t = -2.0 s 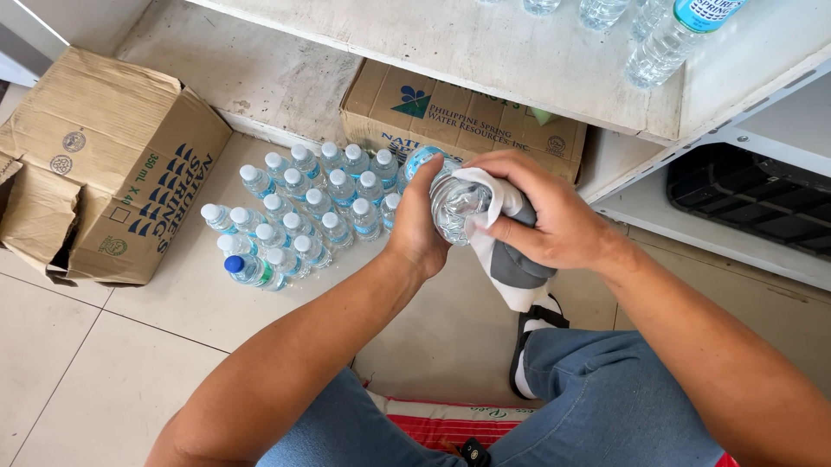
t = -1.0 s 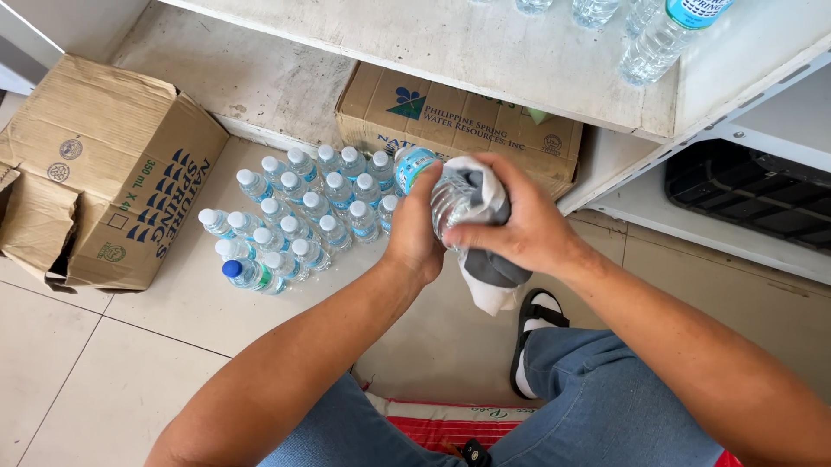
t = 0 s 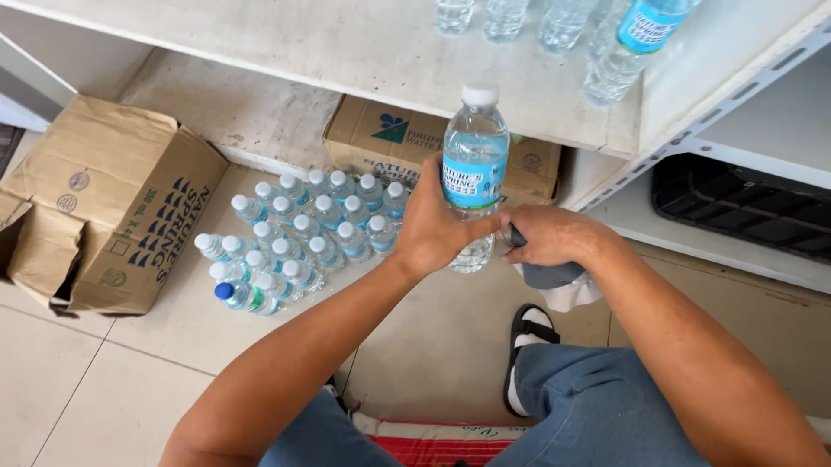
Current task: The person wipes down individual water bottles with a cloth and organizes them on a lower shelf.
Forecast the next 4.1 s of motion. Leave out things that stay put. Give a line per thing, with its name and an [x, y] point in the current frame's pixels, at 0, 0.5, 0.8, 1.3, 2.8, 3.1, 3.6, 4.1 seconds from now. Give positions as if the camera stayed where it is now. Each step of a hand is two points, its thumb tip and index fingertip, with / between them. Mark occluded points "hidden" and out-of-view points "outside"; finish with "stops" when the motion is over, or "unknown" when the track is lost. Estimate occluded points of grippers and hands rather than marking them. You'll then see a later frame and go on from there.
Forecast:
clear water bottle with blue label: [474, 179] [563, 59] [585, 50] [580, 58] [588, 34] stops
gray and white cloth: [552, 270] [566, 293] [565, 291] [563, 296] [554, 299] [555, 300] [558, 301] [578, 283]
left hand: [505, 223]/[453, 157] [585, 101]/[531, 45] [602, 96]/[552, 43] [570, 130]/[538, 84] [578, 106]/[538, 77] [579, 104]/[537, 75] [566, 114]/[543, 83] [402, 258]/[393, 249]
right hand: [507, 261]/[502, 228] [535, 283]/[524, 237] [534, 283]/[517, 234] [536, 288]/[518, 244] [528, 290]/[512, 251] [528, 291]/[513, 252] [529, 293]/[518, 258] [533, 277]/[533, 257]

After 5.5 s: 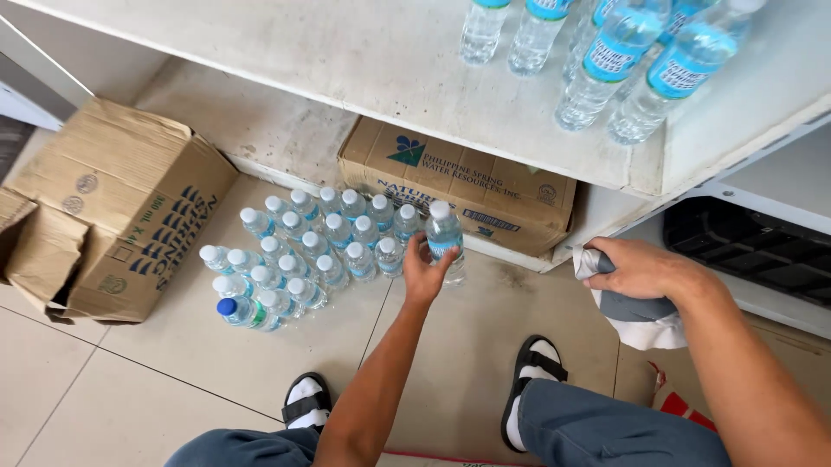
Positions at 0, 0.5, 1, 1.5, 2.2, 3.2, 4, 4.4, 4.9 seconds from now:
clear water bottle with blue label: [445, 241] [471, 187] [453, 216] [470, 249] [467, 253] [462, 254] [458, 259] [451, 226] [492, 257]
gray and white cloth: [631, 304] [608, 276] [436, 287] [479, 221] [498, 213] [486, 225] [482, 230] [453, 262] [571, 201]
left hand: [456, 250]/[434, 233] [456, 157]/[476, 165] [423, 200]/[468, 195] [453, 210]/[491, 211] [441, 207]/[488, 222] [419, 196]/[489, 212] [429, 207]/[490, 226] [397, 196]/[469, 207] [511, 300]/[494, 222]
right hand: [586, 282]/[588, 251] [584, 249]/[603, 228] [453, 296]/[453, 235] [475, 232]/[507, 155] [485, 214]/[489, 162] [479, 234]/[472, 193] [475, 251]/[470, 217] [449, 298]/[433, 268] [609, 158]/[571, 146]

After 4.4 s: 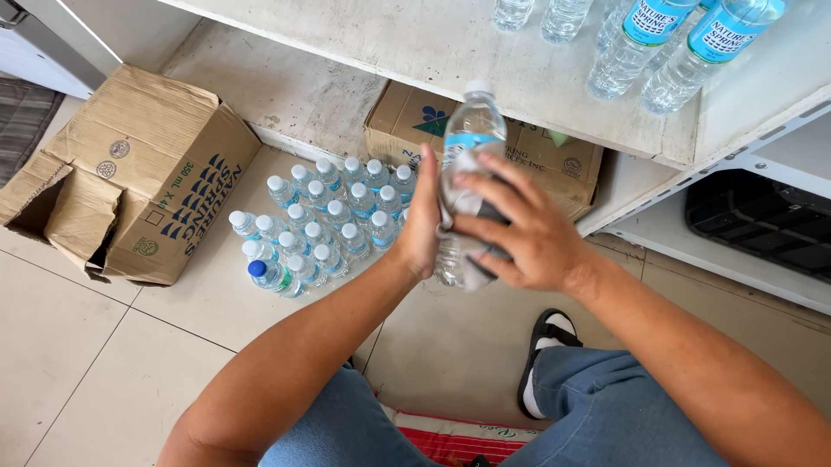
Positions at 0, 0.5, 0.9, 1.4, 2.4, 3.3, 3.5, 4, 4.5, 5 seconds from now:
clear water bottle with blue label: [470, 184] [511, 213] [507, 215] [509, 219] [507, 219] [481, 196] [482, 195] [485, 198] [488, 207] [495, 216]
gray and white cloth: [473, 218] [592, 159] [566, 182] [569, 181] [566, 184] [598, 165] [573, 167] [528, 218] [541, 215] [545, 216]
left hand: [418, 151]/[488, 167] [531, 251]/[513, 182] [527, 264]/[505, 187] [530, 265]/[503, 187] [530, 262]/[503, 188] [509, 232]/[485, 161] [502, 228]/[482, 162] [496, 234]/[484, 165] [502, 243]/[489, 174] [500, 254]/[493, 193]
right hand: [468, 254]/[454, 223] [632, 112]/[593, 102] [557, 152]/[565, 135] [561, 147]/[590, 143] [561, 150]/[579, 147] [646, 110]/[615, 99] [611, 127]/[581, 123] [525, 200]/[521, 156] [540, 173]/[526, 164] [532, 185]/[525, 170]

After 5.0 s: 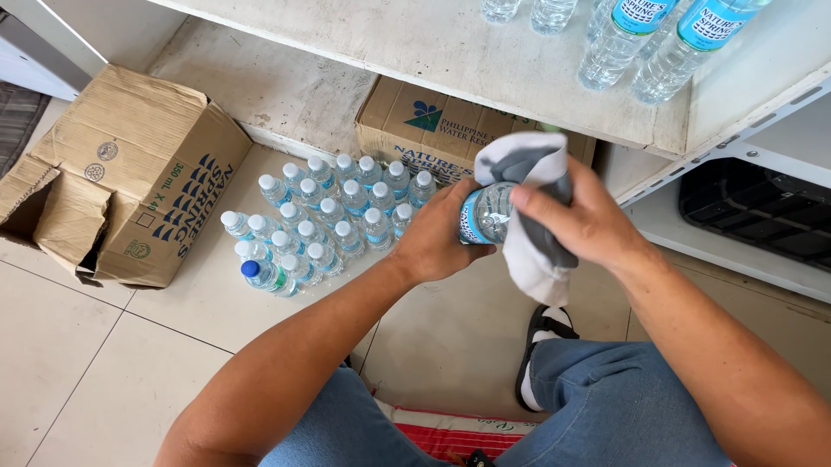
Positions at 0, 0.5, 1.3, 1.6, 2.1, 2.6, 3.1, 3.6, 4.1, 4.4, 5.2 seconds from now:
clear water bottle with blue label: [486, 214] [493, 224] [432, 188] [429, 193] [433, 194] [437, 194] [439, 195] [446, 180] [434, 171] [435, 175] [436, 181]
gray and white cloth: [535, 214] [553, 215] [452, 228] [475, 233] [458, 224] [452, 225] [448, 235] [518, 198] [487, 213] [500, 214] [504, 221]
left hand: [492, 252]/[484, 191] [499, 265]/[490, 195] [411, 149]/[461, 157] [409, 151]/[448, 165] [414, 155]/[465, 170] [418, 156]/[467, 176] [416, 159]/[463, 180] [440, 154]/[465, 171] [425, 147]/[450, 161] [424, 148]/[452, 165] [433, 156]/[458, 173]
right hand: [521, 182]/[514, 167] [526, 196]/[521, 178] [453, 255]/[457, 167] [456, 246]/[458, 190] [451, 258]/[441, 201] [451, 265]/[437, 204] [444, 288]/[435, 212] [507, 191]/[510, 167] [465, 235]/[500, 143] [485, 213]/[493, 161] [486, 224]/[489, 167]

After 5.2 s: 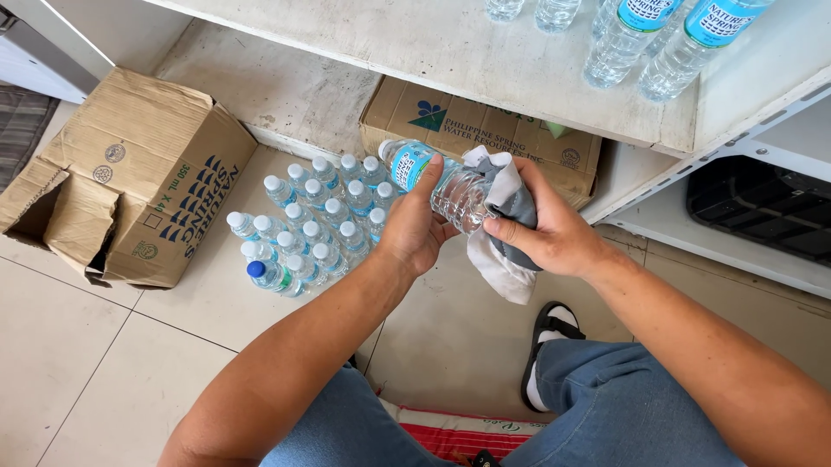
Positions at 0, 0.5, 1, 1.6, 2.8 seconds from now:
clear water bottle with blue label: [438, 183] [440, 184] [443, 183] [443, 193] [426, 144]
gray and white cloth: [506, 223] [516, 212] [510, 222] [507, 241] [514, 205]
left hand: [434, 158]/[460, 174] [431, 154]/[456, 171] [434, 155]/[462, 175] [451, 168]/[461, 188] [457, 164]/[431, 136]
right hand: [488, 226]/[491, 168] [518, 218]/[503, 155] [489, 221]/[495, 171] [493, 236]/[480, 197] [524, 162]/[502, 166]

